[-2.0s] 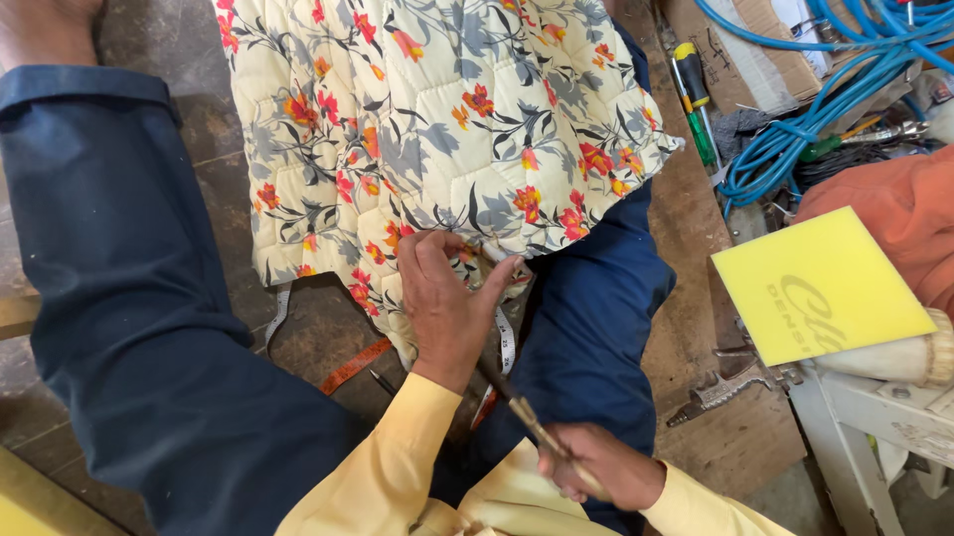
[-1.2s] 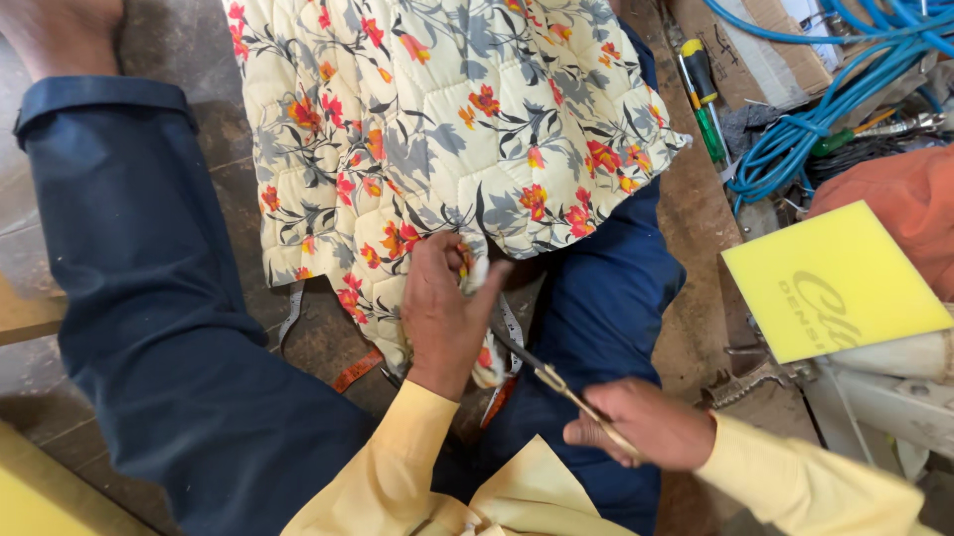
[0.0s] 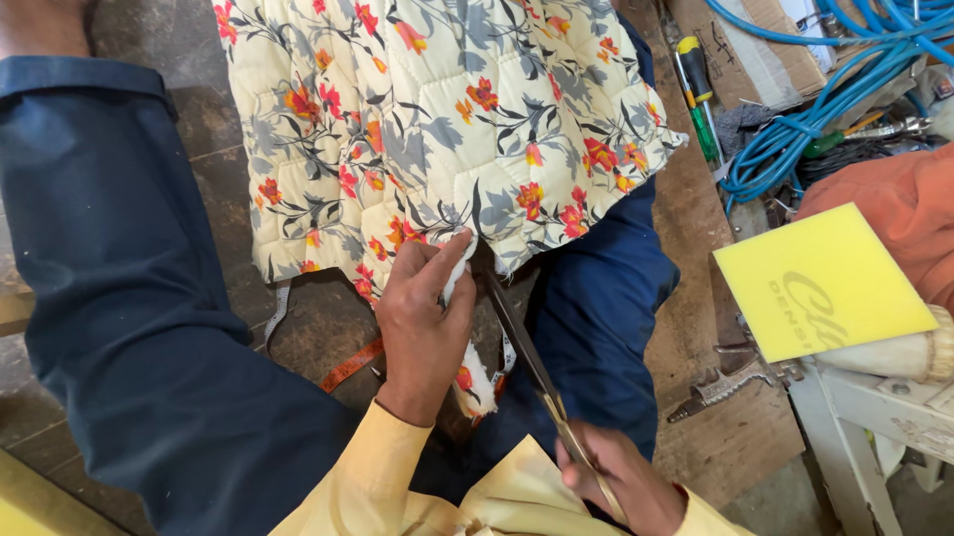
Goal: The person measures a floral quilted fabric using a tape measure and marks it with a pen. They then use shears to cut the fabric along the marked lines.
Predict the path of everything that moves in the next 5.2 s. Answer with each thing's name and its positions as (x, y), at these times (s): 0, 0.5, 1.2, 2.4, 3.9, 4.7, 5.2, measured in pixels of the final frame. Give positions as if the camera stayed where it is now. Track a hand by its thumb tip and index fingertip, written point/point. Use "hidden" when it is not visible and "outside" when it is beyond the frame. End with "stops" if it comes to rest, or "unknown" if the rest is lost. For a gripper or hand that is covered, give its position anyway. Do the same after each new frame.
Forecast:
floral quilted fabric: (443, 127) (426, 126) (419, 128) (431, 125) (498, 102) (482, 104) (526, 23)
brass-handled shears: (552, 399) (530, 366) (529, 363) (542, 373) (686, 398) stops
left hand: (464, 273)/(463, 232) (457, 279)/(454, 229) (453, 282)/(451, 230) (453, 280)/(456, 232) (496, 233)/(508, 183) (496, 229)/(507, 188) (505, 222)/(521, 182)
right hand: (563, 470)/(576, 472) (523, 431)/(545, 428) (519, 427)/(548, 421) (536, 435)/(555, 432) (503, 303)/(477, 289) (506, 246)/(509, 213) (510, 238)/(510, 205)

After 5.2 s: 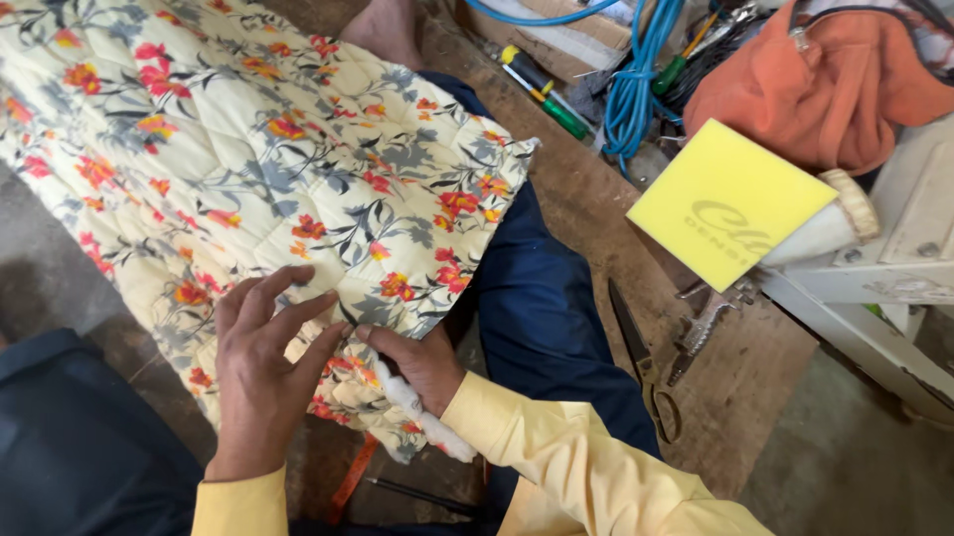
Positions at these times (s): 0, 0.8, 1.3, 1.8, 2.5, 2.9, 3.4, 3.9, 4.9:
floral quilted fabric: (268, 179) (277, 242) (280, 238) (317, 281) (275, 326) (278, 325) (270, 367) (291, 362) (271, 269)
left hand: (340, 333)/(329, 298) (339, 340)/(323, 307) (319, 339)/(279, 302) (406, 425)/(357, 414) (291, 461)/(287, 454) (287, 441)/(288, 427) (149, 525)/(110, 521) (224, 468)/(220, 458) (334, 355)/(349, 344)
right hand: (370, 333)/(365, 303) (371, 334)/(372, 300) (382, 334)/(373, 300) (486, 206)/(443, 212) (423, 354)/(393, 344) (380, 373)/(373, 335) (392, 378)/(376, 333) (380, 395)/(369, 333) (417, 247)/(405, 239)

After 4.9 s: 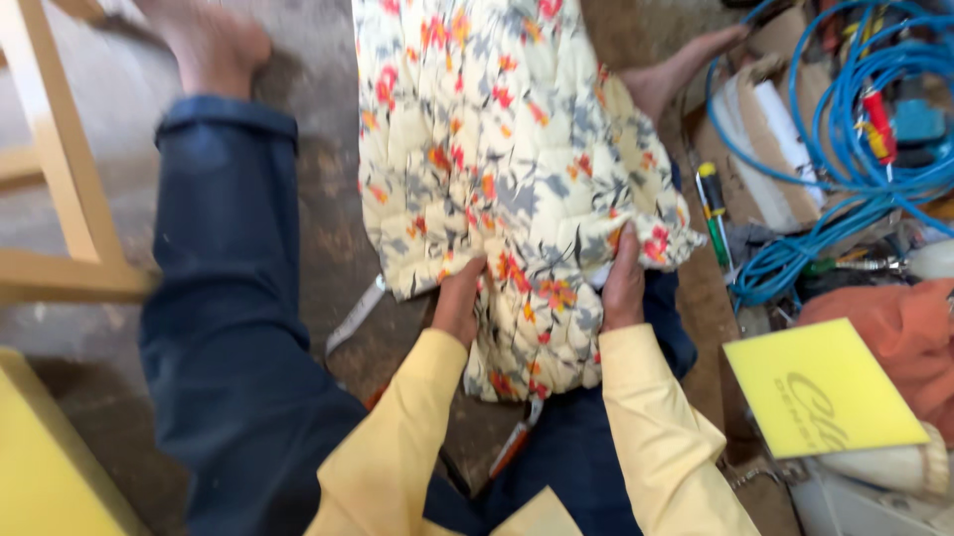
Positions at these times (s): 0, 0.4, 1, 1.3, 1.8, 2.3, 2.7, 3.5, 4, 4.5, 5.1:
floral quilted fabric: (499, 164) (490, 138) (520, 116) (525, 114) (510, 113) (477, 185) (460, 188) (442, 204) (458, 205) (459, 204) (503, 179)
left hand: (479, 261)/(488, 262) (455, 247)/(479, 240) (448, 233)/(452, 230) (440, 231)/(432, 247) (447, 243)/(442, 251) (424, 286)/(403, 276) (389, 304)/(420, 315) (355, 282)/(360, 275) (361, 272)/(364, 263) (378, 279)/(373, 269) (406, 248)/(408, 243)
right hand: (631, 229)/(608, 218) (604, 216)/(576, 205) (612, 219)/(572, 206) (611, 224)/(568, 206) (591, 229)/(551, 214) (571, 294)/(560, 279) (407, 365)/(404, 292) (440, 322)/(410, 303) (444, 337)/(407, 305) (442, 341)/(408, 307) (466, 356)/(465, 335)

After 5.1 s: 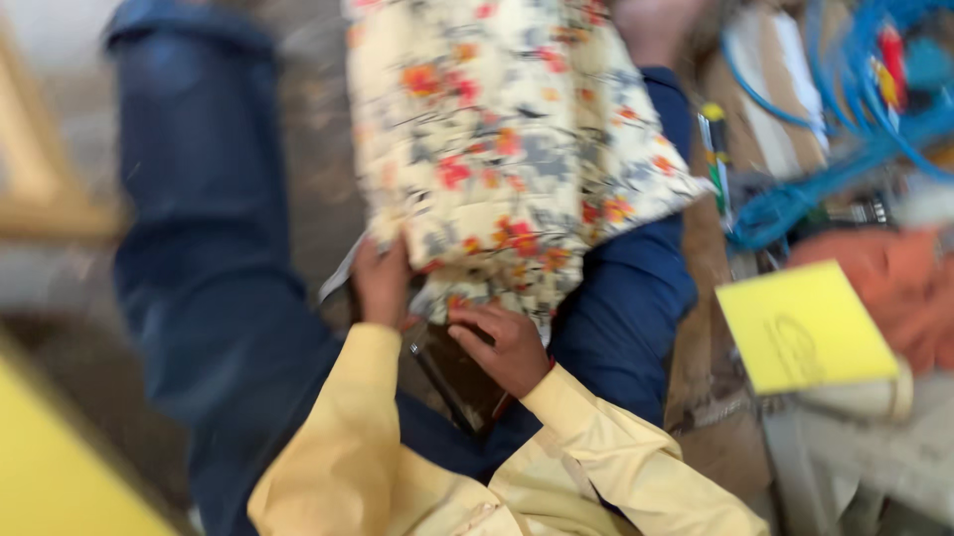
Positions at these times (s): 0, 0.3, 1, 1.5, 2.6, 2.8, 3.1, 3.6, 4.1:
floral quilted fabric: (499, 149) (476, 110) (489, 120) (429, 132) (297, 205) (283, 206) (297, 190) (326, 166) (257, 178)
left hand: (399, 225)/(400, 218) (405, 253)/(422, 246) (481, 152)/(478, 121) (272, 219)/(267, 220) (304, 377)/(310, 372) (296, 322)/(319, 322) (307, 306)/(297, 334) (263, 331)/(229, 350) (235, 330)/(220, 316)
right hand: (465, 334)/(463, 314) (602, 284)/(597, 263) (602, 196)/(588, 193) (662, 223)/(653, 196) (493, 313)/(465, 316) (512, 296)/(476, 288) (529, 225)/(504, 217) (640, 292)/(617, 259) (511, 305)/(511, 273)

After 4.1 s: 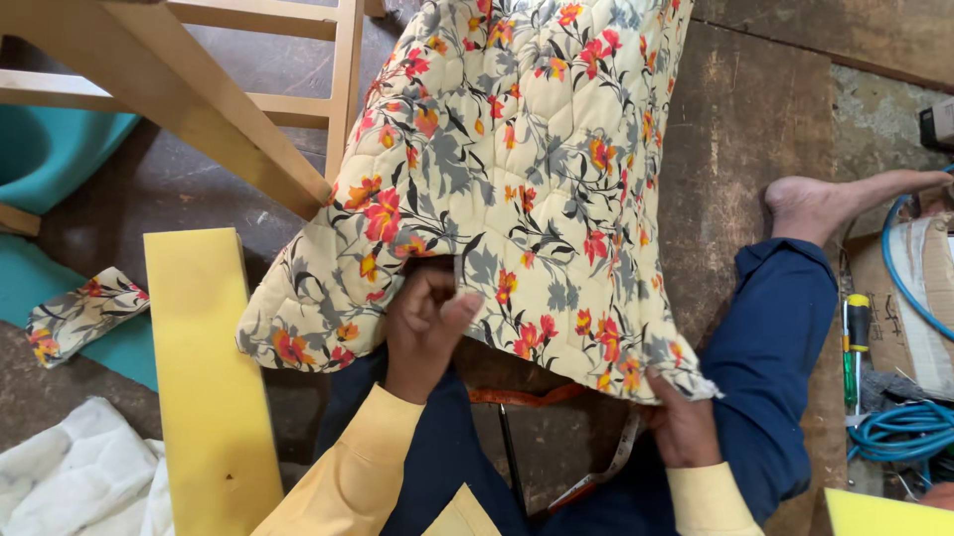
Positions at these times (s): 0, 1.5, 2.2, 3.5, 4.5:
floral quilted fabric: (499, 194) (474, 214) stops
orange and white tape measure: (544, 398) (567, 383) outside (686, 471) (441, 374)
black pen: (511, 462) hidden outside (820, 514) (460, 473)
left hand: (466, 292)/(457, 279) (527, 412)/(514, 398) outside (525, 476)/(539, 469) (422, 319)/(423, 308)
right hand: (649, 371)/(656, 343) (587, 484)/(603, 418) outside/(688, 533) (775, 510)/(786, 501) (448, 428)/(455, 422)

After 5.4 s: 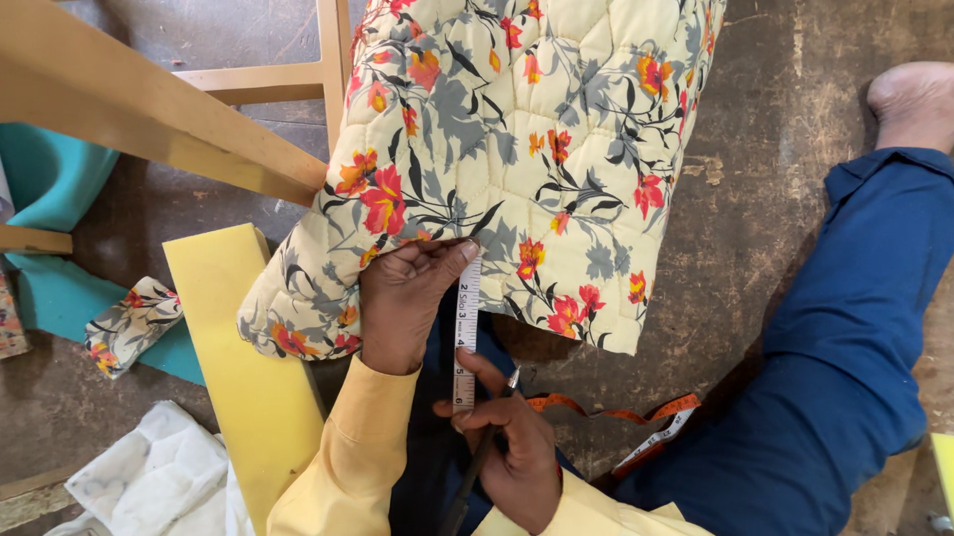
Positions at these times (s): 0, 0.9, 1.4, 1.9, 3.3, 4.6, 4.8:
floral quilted fabric: (507, 164) (502, 185) (502, 180) (563, 177) (516, 158) (524, 148) (523, 147)
black pen: (480, 454) (461, 449) (460, 449) (461, 453) (457, 437) stops
right hand: (463, 420)/(472, 419) (452, 416)/(455, 411) (447, 417)/(452, 408) (451, 415)/(453, 410) (448, 409)/(448, 400) stops

